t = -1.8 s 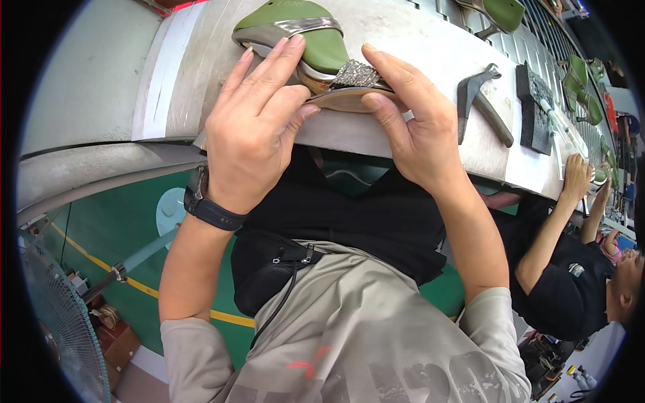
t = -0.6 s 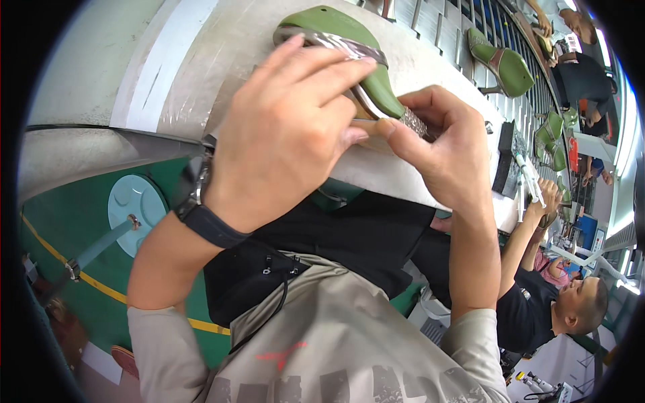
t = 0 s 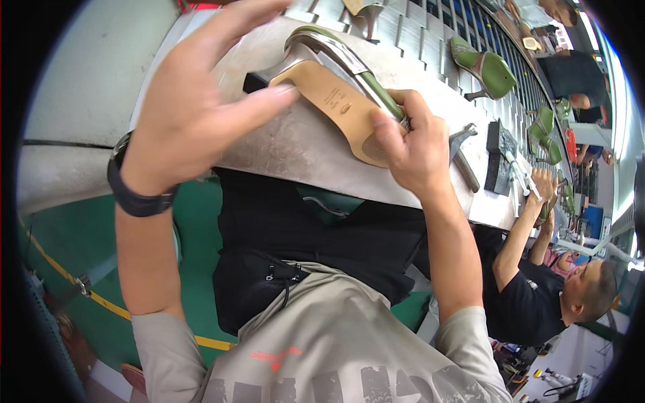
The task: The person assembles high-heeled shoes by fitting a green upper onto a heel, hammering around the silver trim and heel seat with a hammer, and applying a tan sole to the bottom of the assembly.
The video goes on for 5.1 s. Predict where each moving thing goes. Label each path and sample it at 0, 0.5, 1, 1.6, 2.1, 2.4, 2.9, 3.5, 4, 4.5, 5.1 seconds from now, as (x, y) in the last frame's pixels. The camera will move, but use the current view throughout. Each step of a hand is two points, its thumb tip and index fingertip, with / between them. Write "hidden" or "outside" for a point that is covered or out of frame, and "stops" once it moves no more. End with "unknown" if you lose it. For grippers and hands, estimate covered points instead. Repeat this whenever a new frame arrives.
green and silver high-heeled shoe on last: (338, 91) (379, 115) (381, 115) (381, 143) (380, 135) (376, 137) (381, 148) (385, 141) stops
left hand: (278, 90)/outside (372, 61)/(373, 30) (389, 70)/(381, 44) (394, 124)/(403, 89) (381, 36)/(400, 94) (386, 48)/(399, 93) (400, 49)/(395, 65) (424, 62)/(412, 74) (430, 71)/(417, 79) stops
right hand: (368, 108)/(387, 101) (386, 167)/(404, 112) (382, 156)/(376, 122) (417, 160)/(424, 128) (400, 164)/(411, 121) (392, 155)/(404, 122) (408, 94)/(423, 118) (412, 102)/(422, 108) (388, 110)/(394, 108) (392, 117)/(392, 107) (392, 186)/(400, 135)

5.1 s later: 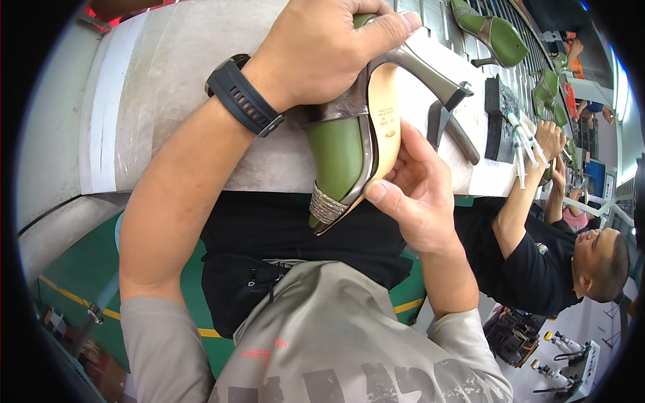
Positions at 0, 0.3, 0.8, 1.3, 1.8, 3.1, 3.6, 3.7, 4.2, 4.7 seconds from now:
green and silver high-heeled shoe on last: (355, 126) (355, 124) (334, 121) (333, 121) (356, 114) (364, 99) (370, 103) (371, 101) (381, 101) (378, 103)
dark cobbler's hammer: (450, 126) (450, 126) (450, 126) (450, 126) (450, 126) (450, 126) (465, 164) (488, 176) (424, 197) (431, 200)
left hand: (407, 22)/(392, 35) (417, 63)/(396, 33) (324, 156)/(317, 78) (330, 162)/(328, 93) (321, 153)/(353, 83) (367, 184)/(372, 89) (363, 132)/(378, 58) (361, 135)/(378, 58) (354, 147)/(384, 63) (352, 157)/(384, 57)
right hand: (364, 184)/(375, 109) (362, 120)/(364, 87) (343, 137)/(362, 61) (343, 137)/(359, 76) (363, 136)/(387, 63) (393, 116)/(422, 59) (438, 138)/(444, 111) (449, 156)/(470, 124) (381, 186)/(407, 150) (380, 180)/(404, 149)

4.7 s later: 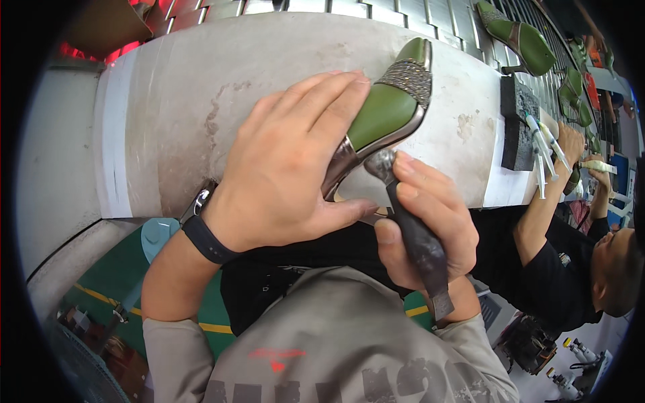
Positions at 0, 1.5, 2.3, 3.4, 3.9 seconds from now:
green and silver high-heeled shoe on last: (368, 126) (374, 112) (385, 121) (420, 57) (492, 148)
dark cobbler's hammer: (418, 240) (400, 250) (514, 134) (560, 151) (580, 349)
left hand: (346, 183)/(368, 74) (353, 180)/(369, 77) (389, 145)/(386, 53) (411, 93)/outside (512, 175)/(560, 72)
right hand: (371, 211)/(393, 182) (365, 225)/(378, 191) (470, 131)/(457, 110) (512, 122)/(507, 84) (522, 359)/(580, 289)

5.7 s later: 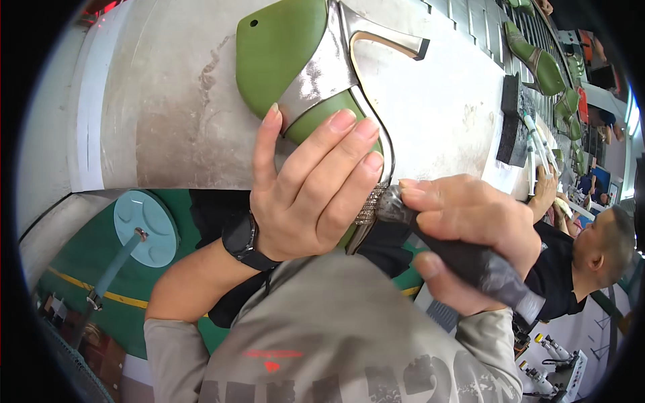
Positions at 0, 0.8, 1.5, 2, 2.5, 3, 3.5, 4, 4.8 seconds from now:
green and silver high-heeled shoe on last: (317, 96) (327, 100) (326, 96) (330, 110) (337, 97) (286, 90) (533, 28) (508, 22) (508, 22)
dark cobbler's hammer: (464, 254) (455, 296) (492, 130) (465, 69) (479, 60) (462, 123) stops
left hand: (362, 167)/(373, 155) (374, 190)/(369, 152) (384, 196)/(382, 163) (385, 202)/(392, 187) (384, 186)/(388, 168) (197, 192)/(212, 114) (336, 106)/(342, 59) (329, 110)/(333, 73) outside
right hand: (415, 259)/(430, 215) (413, 303)/(431, 268) (464, 133)/(444, 113) (432, 53)/(419, 48) (424, 63)/(417, 71) (455, 158)/(461, 112) (541, 46)/(528, 33) outside outside

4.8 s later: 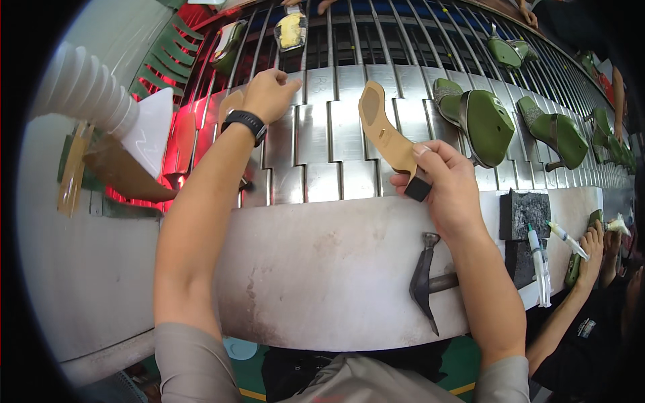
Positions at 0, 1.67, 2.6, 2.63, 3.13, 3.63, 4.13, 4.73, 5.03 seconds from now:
tan sole with silver heel: (389, 136) (399, 64) hidden hidden hidden hidden hidden hidden hidden
tan sole with silver heel: (231, 109) (401, 180) (394, 145) (390, 144) (351, 192) (337, 198) (386, 298) (440, 180) (444, 184)
silver-strapped upper on green last: (229, 43) (242, 43) (240, 267) (241, 274) (241, 285) (251, 283) (214, 344) (301, 365) (305, 376)
left hand: (297, 78)/(280, 75) (250, 54)/(217, 46) (241, 302)/(212, 282) (242, 305)/(210, 284) (239, 305)/(207, 287) (265, 265)/(233, 214) (171, 334)/(143, 277) (241, 351)/(271, 323) (228, 353)/(277, 331)
right hand: (415, 141)/(407, 148) (386, 203)/(380, 196) (340, 246)/(354, 215) (338, 261)/(350, 232) (312, 268)/(314, 277) (321, 287)/(334, 261) (415, 378)/(395, 352) (382, 302)/(368, 273) (384, 315)/(356, 291)

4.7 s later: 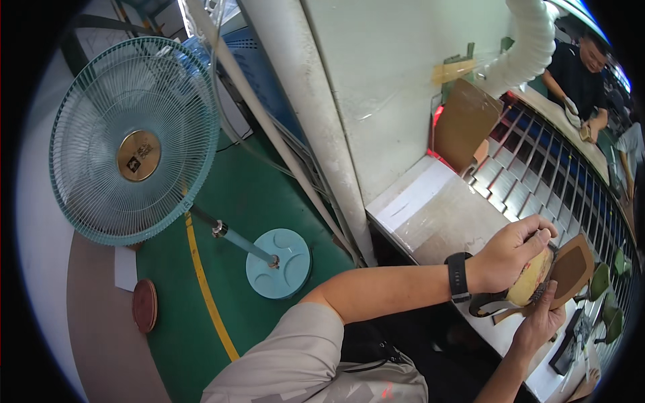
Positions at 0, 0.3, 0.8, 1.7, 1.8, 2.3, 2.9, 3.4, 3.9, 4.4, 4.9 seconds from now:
tan sole with silver heel: (562, 280) (565, 279) (548, 336) (517, 314) (517, 314) (529, 298) (544, 293) (495, 328) (477, 324) (454, 287) (445, 277)
silver-strapped upper on green last: (524, 280) (529, 283) (528, 284) (518, 282) (518, 281) (517, 274) (525, 276) (506, 294) (490, 285) (478, 278) (472, 273)
left hand: (549, 234)/(555, 237) (547, 230)/(550, 244) (546, 242)/(553, 250) (523, 320)/(542, 272) (524, 317)/(542, 272) (539, 225)/(555, 248) (546, 263)/(562, 236) (501, 294)/(513, 288) (500, 294)/(489, 277) (474, 266)/(470, 244) (452, 231)/(447, 225)
right hand: (552, 283)/(545, 274) (553, 287)/(538, 277) (549, 339)/(542, 321) (515, 326)/(494, 322) (516, 326)/(494, 322) (541, 297)/(516, 295) (556, 287)/(537, 276) (483, 336)/(476, 338) (458, 330)/(462, 339) (453, 313)/(459, 317) (452, 304)/(466, 313)

